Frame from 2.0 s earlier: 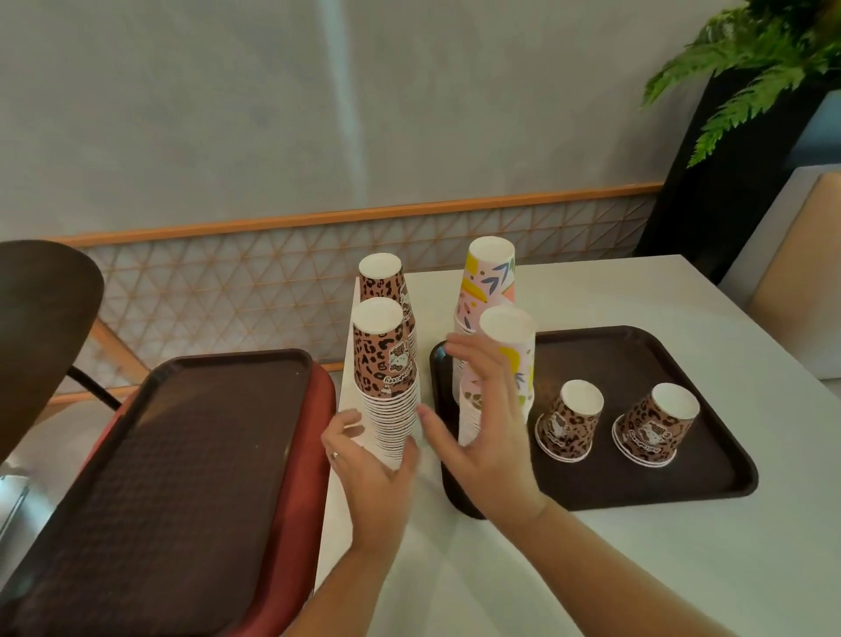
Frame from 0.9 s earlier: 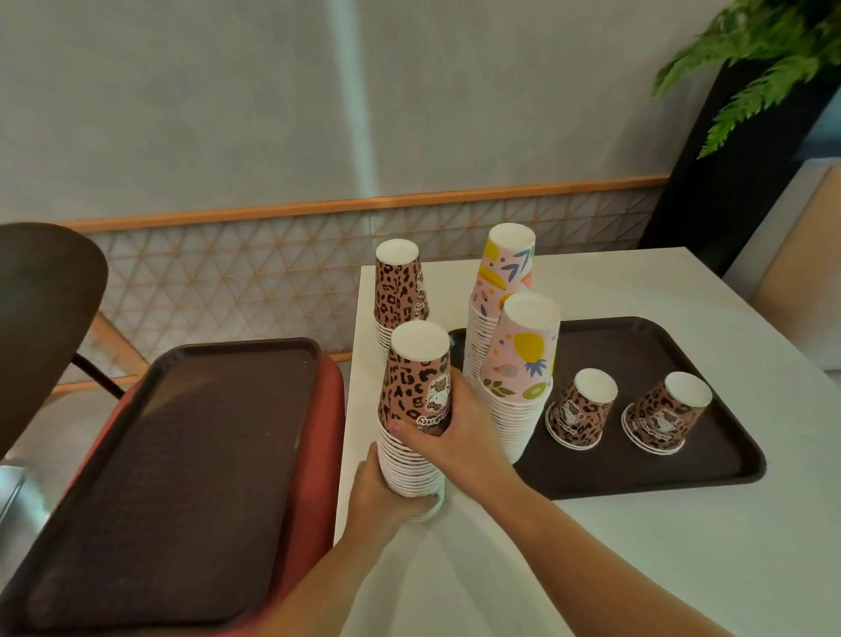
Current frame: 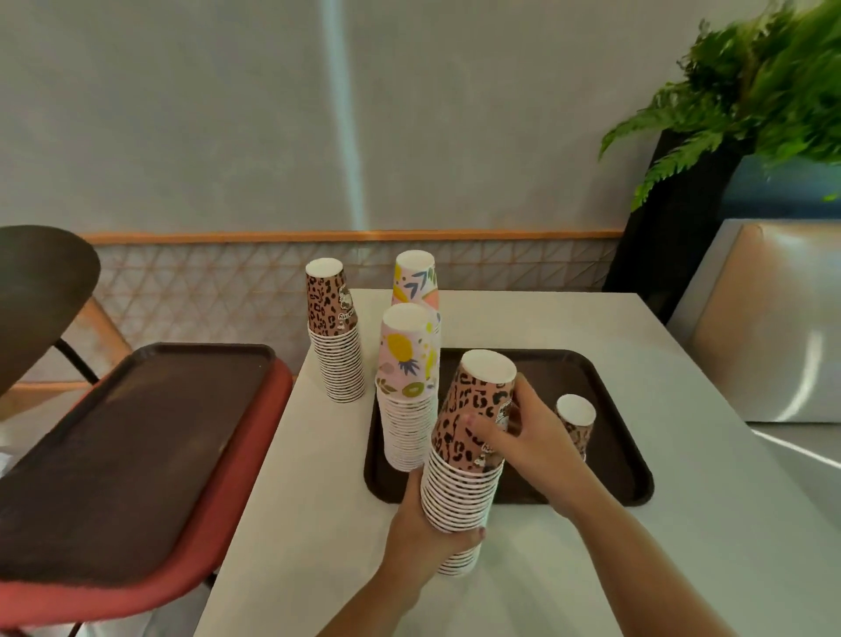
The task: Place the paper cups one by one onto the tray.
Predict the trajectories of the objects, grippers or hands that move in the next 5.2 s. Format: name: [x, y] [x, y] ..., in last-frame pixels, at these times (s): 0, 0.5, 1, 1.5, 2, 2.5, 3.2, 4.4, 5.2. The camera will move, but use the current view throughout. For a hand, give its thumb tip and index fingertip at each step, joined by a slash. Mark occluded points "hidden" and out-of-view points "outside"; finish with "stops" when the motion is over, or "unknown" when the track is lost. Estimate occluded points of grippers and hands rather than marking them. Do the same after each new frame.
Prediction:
stack of leopard-print paper cups: [468, 457] [488, 457] [467, 468] [462, 471] [460, 470] [463, 467] [464, 472] [460, 491] [459, 475]
few nested leopard-print cups: hidden hidden [478, 409] [538, 338] [509, 394] [508, 413] [508, 413] hidden hidden
few nested leopard-print cups: hidden hidden hidden hidden hidden hidden [542, 331] [509, 394] hidden
few nested leopard-print cups: hidden hidden hidden hidden hidden hidden hidden [481, 413] [515, 377]
left hand: [490, 538]/[443, 456] [507, 533]/[448, 463] [491, 539]/[441, 462] [485, 543]/[439, 467] [482, 540]/[440, 469] [491, 535]/[440, 464] [489, 534]/[447, 466] stops
right hand: [458, 418]/[477, 369] [473, 424]/[488, 365] [462, 403]/[480, 355] [540, 319]/[541, 311] [486, 401]/[515, 366] [447, 435]/[464, 386] [538, 320]/[541, 313] [450, 422]/[472, 380] [484, 387]/[518, 348]

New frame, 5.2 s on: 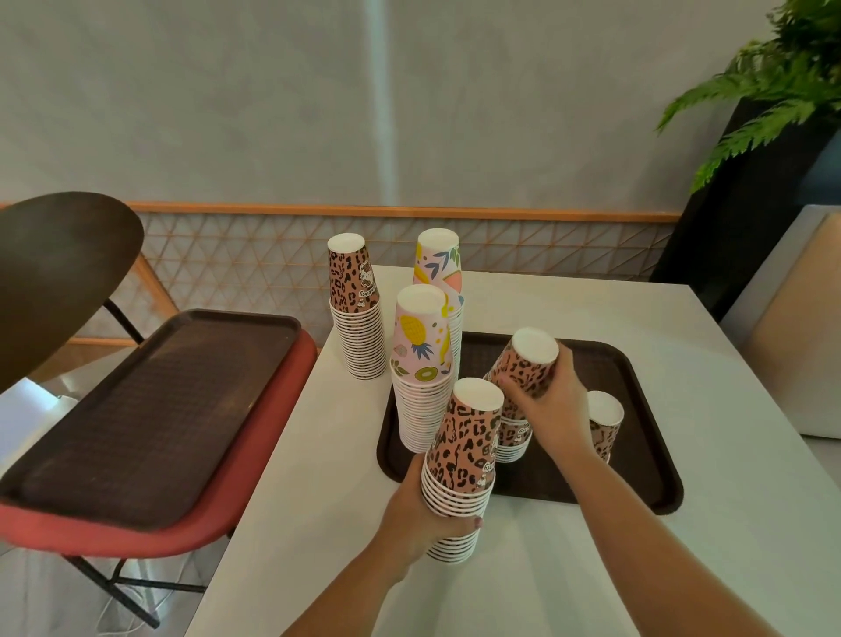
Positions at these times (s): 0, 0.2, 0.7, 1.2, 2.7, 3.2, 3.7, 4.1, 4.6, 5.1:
stack of leopard-print paper cups: [463, 466] [463, 467] [461, 495] [463, 471] [461, 479] [461, 477] [466, 482] [459, 506] [464, 487] [467, 471]
few nested leopard-print cups: [522, 373] [515, 399] [515, 399] [515, 399] hidden hidden hidden hidden hidden hidden
few nested leopard-print cups: hidden hidden [476, 432] [557, 329] [520, 422] hidden hidden hidden hidden hidden
few nested leopard-print cups: hidden hidden hidden hidden [538, 355] [519, 382] [516, 402] [516, 402] [516, 402] hidden
few nested leopard-print cups: hidden hidden hidden hidden hidden hidden hidden [500, 412] [539, 347] [518, 393]
left hand: [484, 527]/[447, 449] [484, 526]/[446, 447] [487, 529]/[451, 446] [485, 527]/[447, 451] [487, 530]/[451, 455] [486, 529]/[450, 452] [488, 536]/[458, 455] [487, 539]/[455, 468] [485, 537]/[452, 467] [494, 518]/[458, 451]
right hand: [498, 378]/[539, 340] [499, 376]/[535, 342] [459, 420]/[483, 375] [554, 314]/[593, 286] [512, 346]/[565, 297] [494, 378]/[534, 323] [445, 469]/[478, 403] [468, 408]/[509, 358] [509, 348]/[560, 305] [494, 409]/[527, 371]

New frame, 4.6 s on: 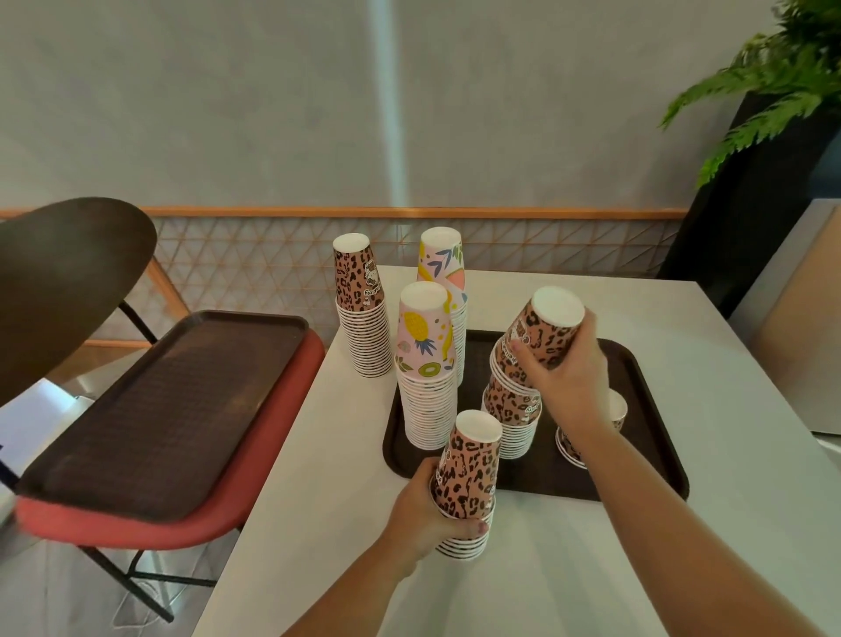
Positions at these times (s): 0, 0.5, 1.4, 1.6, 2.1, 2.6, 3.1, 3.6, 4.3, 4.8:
stack of leopard-print paper cups: [468, 481] [470, 465] [486, 466] [484, 465] [488, 454] [519, 459] [524, 464] [533, 392] [525, 340] [526, 343]
few nested leopard-print cups: [537, 340] [515, 384] [515, 384] [515, 384] hidden hidden hidden hidden hidden hidden
few nested leopard-print cups: hidden hidden [546, 308] [550, 294] [531, 360] [531, 360] [531, 360] hidden hidden hidden
few nested leopard-print cups: hidden hidden hidden hidden hidden [525, 414] [577, 270] [526, 315] hidden hidden
left hand: [488, 530]/[456, 462] [497, 511]/[461, 446] [510, 521]/[474, 443] [509, 521]/[473, 445] [524, 515]/[479, 434] [555, 516]/[507, 424] [549, 526]/[510, 451] [567, 462]/[518, 375] [548, 385]/[513, 329] [519, 421]/[486, 380]
right hand: [510, 344]/[561, 301] [495, 403]/[528, 365] [501, 340]/[545, 289] [506, 317]/[558, 273] [524, 363]/[558, 326] [496, 454]/[523, 396] [527, 304]/[576, 255] [581, 325]/[571, 294] [510, 371]/[527, 318] [524, 371]/[566, 315]

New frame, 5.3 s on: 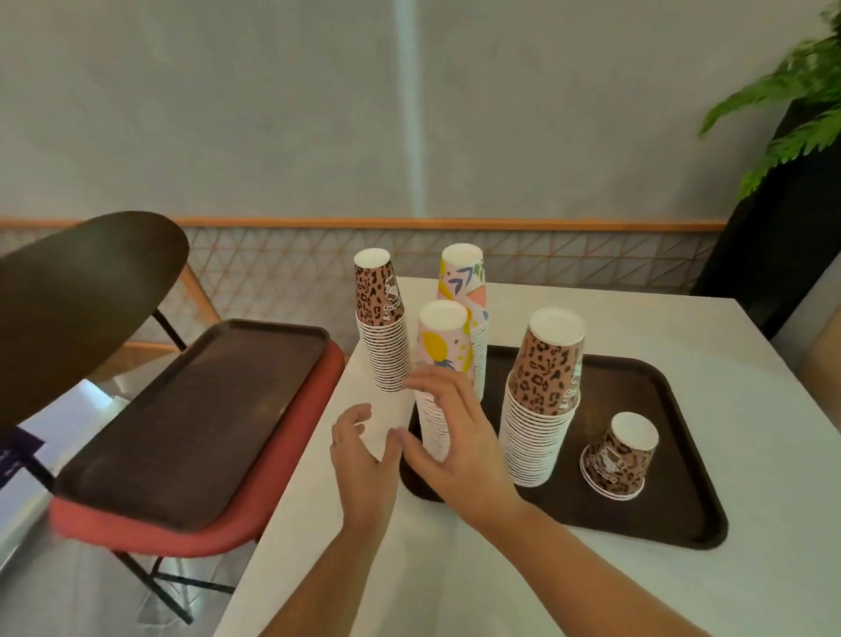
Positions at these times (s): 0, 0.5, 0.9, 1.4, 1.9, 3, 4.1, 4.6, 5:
stack of leopard-print paper cups: [381, 319] [381, 319] [374, 314] [361, 339] [340, 391] [617, 490] [575, 491] [599, 490] [580, 524]
left hand: [389, 430]/[371, 403] [370, 371]/[347, 330] [386, 360]/[377, 325] [364, 370]/[374, 361] [346, 486]/[341, 419] [629, 602]/[576, 484] [586, 582]/[551, 487] [620, 588]/[569, 475] [605, 583]/[567, 481]
right hand: [395, 418]/[402, 371] [337, 319]/[384, 278] [347, 312]/[391, 283] [326, 337]/[366, 307] [279, 398]/[337, 343] [616, 464]/[638, 396] [623, 421]/[672, 390] [597, 467]/[621, 412] [618, 425]/[636, 384]

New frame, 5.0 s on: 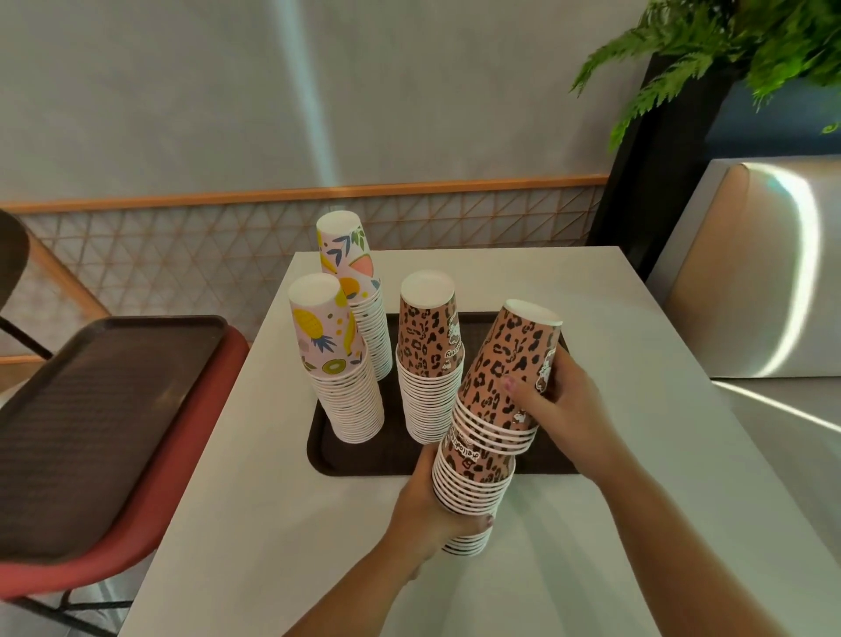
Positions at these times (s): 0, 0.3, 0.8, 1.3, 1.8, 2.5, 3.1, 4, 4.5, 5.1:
stack of leopard-print paper cups: [476, 475] [483, 440] [477, 463] [477, 444] [484, 438] [480, 450] [487, 444] [477, 454] [480, 449] [480, 476]
few nested leopard-print cups: [510, 372] [489, 395] [533, 343] [538, 357] [537, 391] [537, 391] hidden hidden hidden hidden
few nested leopard-print cups: hidden hidden hidden hidden hidden [555, 323] [532, 369] [532, 369] hidden hidden
few nested leopard-print cups: hidden hidden hidden hidden hidden hidden hidden [550, 326] [535, 349] [528, 372]
left hand: [499, 523]/[464, 437] [496, 520]/[460, 439] [501, 527]/[463, 437] [495, 523]/[455, 435] [506, 513]/[467, 425] [499, 521]/[462, 435] [510, 513]/[471, 425] [501, 511]/[467, 434] [502, 506]/[467, 431] [514, 506]/[473, 422]
right hand: [494, 379]/[510, 338] [479, 402]/[494, 344] [534, 333]/[542, 308] [515, 360]/[552, 321] [484, 421]/[496, 364] [534, 334]/[566, 309] [475, 439]/[495, 369] [548, 319]/[549, 302] [517, 348]/[561, 307] [482, 407]/[502, 364]

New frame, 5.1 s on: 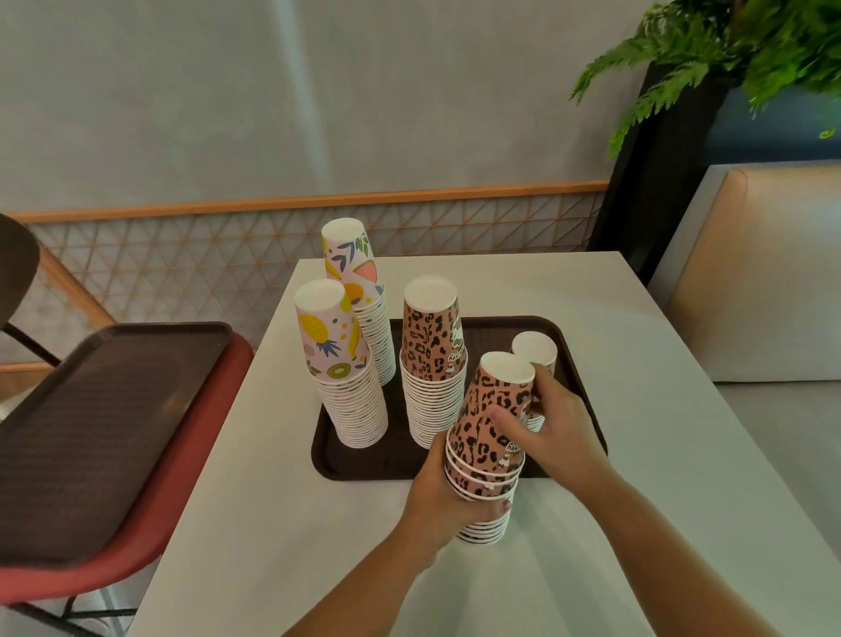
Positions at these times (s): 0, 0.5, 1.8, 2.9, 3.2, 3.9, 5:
stack of leopard-print paper cups: [484, 479] [479, 459] [486, 469] [487, 441] [479, 474] [480, 448] [483, 466]
few nested leopard-print cups: [494, 416] [571, 299] hidden hidden hidden hidden hidden
few nested leopard-print cups: hidden hidden hidden hidden [495, 403] [544, 335] hidden
left hand: [518, 509]/[477, 425] [507, 510]/[467, 431] [514, 514]/[478, 441] [516, 497]/[477, 417] [514, 502]/[475, 418] [505, 497]/[467, 423] [512, 504]/[474, 422]
right hand: [485, 410]/[504, 367] [567, 291]/[599, 264] [513, 359]/[553, 301] [476, 435]/[496, 367] [476, 409]/[504, 349] [526, 342]/[569, 289] [490, 386]/[521, 323]

